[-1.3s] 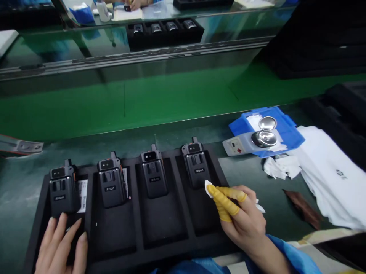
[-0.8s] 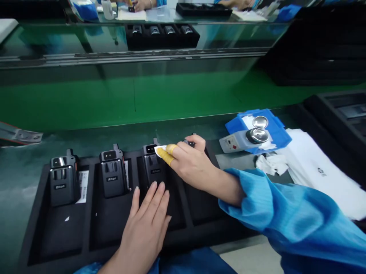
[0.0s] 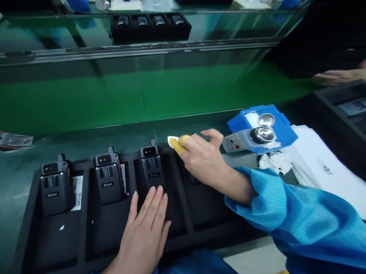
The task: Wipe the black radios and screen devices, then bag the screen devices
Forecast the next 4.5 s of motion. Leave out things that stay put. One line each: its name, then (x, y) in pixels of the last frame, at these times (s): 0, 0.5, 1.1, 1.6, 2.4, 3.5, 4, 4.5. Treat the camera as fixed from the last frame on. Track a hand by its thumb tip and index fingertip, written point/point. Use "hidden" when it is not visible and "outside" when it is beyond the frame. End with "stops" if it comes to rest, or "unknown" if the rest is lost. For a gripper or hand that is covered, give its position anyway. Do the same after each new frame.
black handheld radio with screen: (57, 188) (57, 188) (57, 188) (57, 188) (57, 188) (57, 188) (57, 188) (41, 183)
black handheld radio with screen: (193, 164) (193, 164) (193, 164) (193, 164) (193, 164) (193, 164) (192, 163) (200, 154)
small white wipe: (172, 142) (143, 147) (198, 133) (213, 139) (193, 144) (241, 173) stops
left hand: (165, 216)/(169, 196) (164, 213)/(167, 196) (165, 215)/(168, 196) (158, 213)/(169, 197) (157, 211)/(169, 196) (150, 254)/(163, 261) (68, 210)/(30, 203) (15, 206)/(36, 197)
right hand: (184, 147)/(181, 155) (153, 150)/(153, 155) (215, 140)/(207, 147) (237, 146)/(227, 153) (212, 148)/(203, 152) (262, 191)/(254, 187) (187, 184)/(211, 159) (213, 168)/(209, 157)

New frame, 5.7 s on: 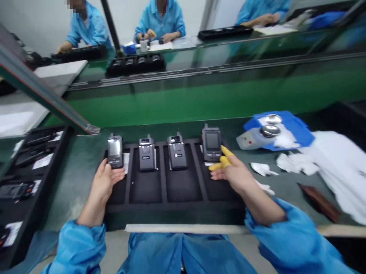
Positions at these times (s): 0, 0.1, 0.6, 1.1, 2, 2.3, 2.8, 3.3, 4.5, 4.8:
black handheld radio with screen: (147, 155) (147, 155) (147, 154) (143, 147) stops
black handheld radio with screen: (177, 152) (177, 152) (176, 152) (177, 144) (174, 147) stops
small white wipe: (265, 187) (265, 187) (265, 187) (265, 187) (265, 187) (263, 185) (260, 181) (211, 133) (216, 147) (216, 159)
left hand: (109, 165)/(107, 159) (109, 167)/(106, 159) (156, 167)/(138, 150) (136, 152)/(136, 150) (143, 161)/(133, 151) (145, 168)/(131, 149) (186, 164)/(179, 142) (225, 181)/(219, 168) (216, 178)/(217, 170) (218, 180)/(217, 172)
right hand: (218, 164)/(221, 148) (220, 165)/(224, 147) (173, 169)/(182, 148) (182, 150)/(182, 144) (179, 168)/(183, 150) (233, 170)/(227, 154) (277, 187)/(264, 189) (219, 136)/(212, 137) (226, 148)/(216, 150) (228, 157)/(217, 159)

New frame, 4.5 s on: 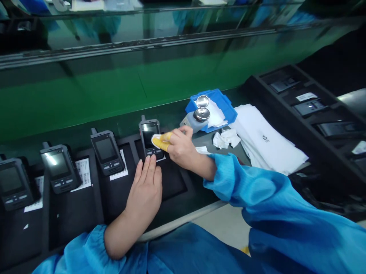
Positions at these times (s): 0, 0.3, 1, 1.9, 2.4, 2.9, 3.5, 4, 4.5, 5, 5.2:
small white wipe: (156, 141) (156, 156) (142, 157) (105, 141) (91, 144) (114, 172) (109, 180) (59, 163) (46, 163) (52, 170) (49, 162)
left hand: (156, 177)/(159, 167) (157, 180)/(158, 170) (140, 194)/(143, 185) (123, 196)/(120, 178) (123, 195)/(121, 178) (122, 197)/(120, 179) (100, 213)/(103, 201) (72, 213)/(78, 205) stops
right hand: (164, 141)/(157, 144) (166, 151)/(158, 154) (152, 157)/(145, 160) (112, 143)/(111, 145) (99, 145)/(104, 146) (116, 172)/(116, 171) (110, 184)/(116, 182) (64, 166)/(70, 165) (56, 164)/(63, 164) (57, 173)/(70, 172) (58, 168)/(69, 168)

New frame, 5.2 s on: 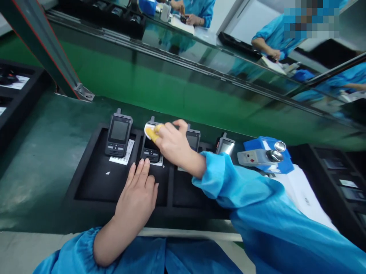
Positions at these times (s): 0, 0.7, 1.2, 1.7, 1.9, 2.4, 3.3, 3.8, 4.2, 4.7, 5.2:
small white wipe: (149, 131) (150, 145) (146, 157) (152, 156) (126, 125) (114, 119) (123, 145) (123, 140) (119, 126) (113, 149) (118, 161)
left hand: (155, 182)/(152, 179) (146, 186)/(148, 188) (146, 185)/(147, 186) (149, 181)/(151, 168) (124, 178)/(130, 171) (116, 175)/(124, 170) (118, 176)/(125, 170) (113, 176)/(121, 169) (113, 176)/(120, 170) (96, 180)/(102, 176) (104, 179)/(113, 171)
right hand: (154, 139)/(153, 143) (156, 150)/(153, 151) (156, 156)/(152, 156) (160, 157)/(153, 157) (138, 127)/(132, 129) (119, 129)/(121, 134) (128, 149)/(127, 150) (127, 146)/(128, 148) (123, 129)/(124, 136) (121, 148)/(117, 150) (127, 163)/(125, 165)

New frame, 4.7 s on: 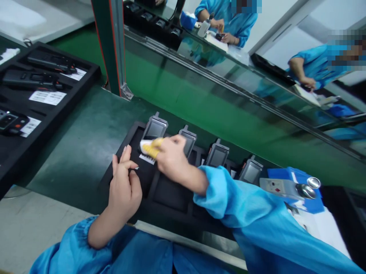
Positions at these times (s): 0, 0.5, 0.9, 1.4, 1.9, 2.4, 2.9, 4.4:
small white wipe: (145, 146) (148, 158) (246, 170) (189, 144) (146, 143) (174, 165) (157, 170) (184, 134)
left hand: (131, 171)/(139, 169) (135, 173)/(144, 167) (135, 171)/(142, 167) (140, 173)/(151, 171) (142, 173)/(153, 171) (179, 172)/(173, 163) (164, 173)/(164, 168) (173, 184)/(183, 175)
right hand: (154, 147)/(148, 148) (157, 162)/(152, 163) (260, 183)/(243, 176) (201, 150)/(185, 146) (153, 146)/(148, 150) (182, 168)/(177, 163) (172, 171)/(159, 167) (195, 140)/(184, 140)

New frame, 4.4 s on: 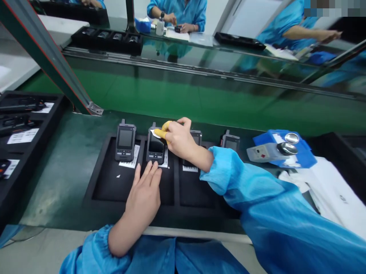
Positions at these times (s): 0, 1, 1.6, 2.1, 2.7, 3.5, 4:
small white wipe: (155, 133) (218, 157) (199, 142) (239, 154) (243, 147) (290, 204) (305, 213)
left hand: (153, 182)/(163, 170) (160, 184)/(168, 175) (190, 186)/(197, 182) (191, 187)/(197, 184) (232, 191)/(229, 187) (233, 204)/(235, 200) (223, 205)/(234, 201)
right hand: (166, 135)/(157, 138) (229, 160)/(213, 158) (204, 146)/(191, 148) (240, 156)/(221, 153) (244, 152)/(228, 152) (293, 212)/(275, 206) (352, 174)/(356, 174)

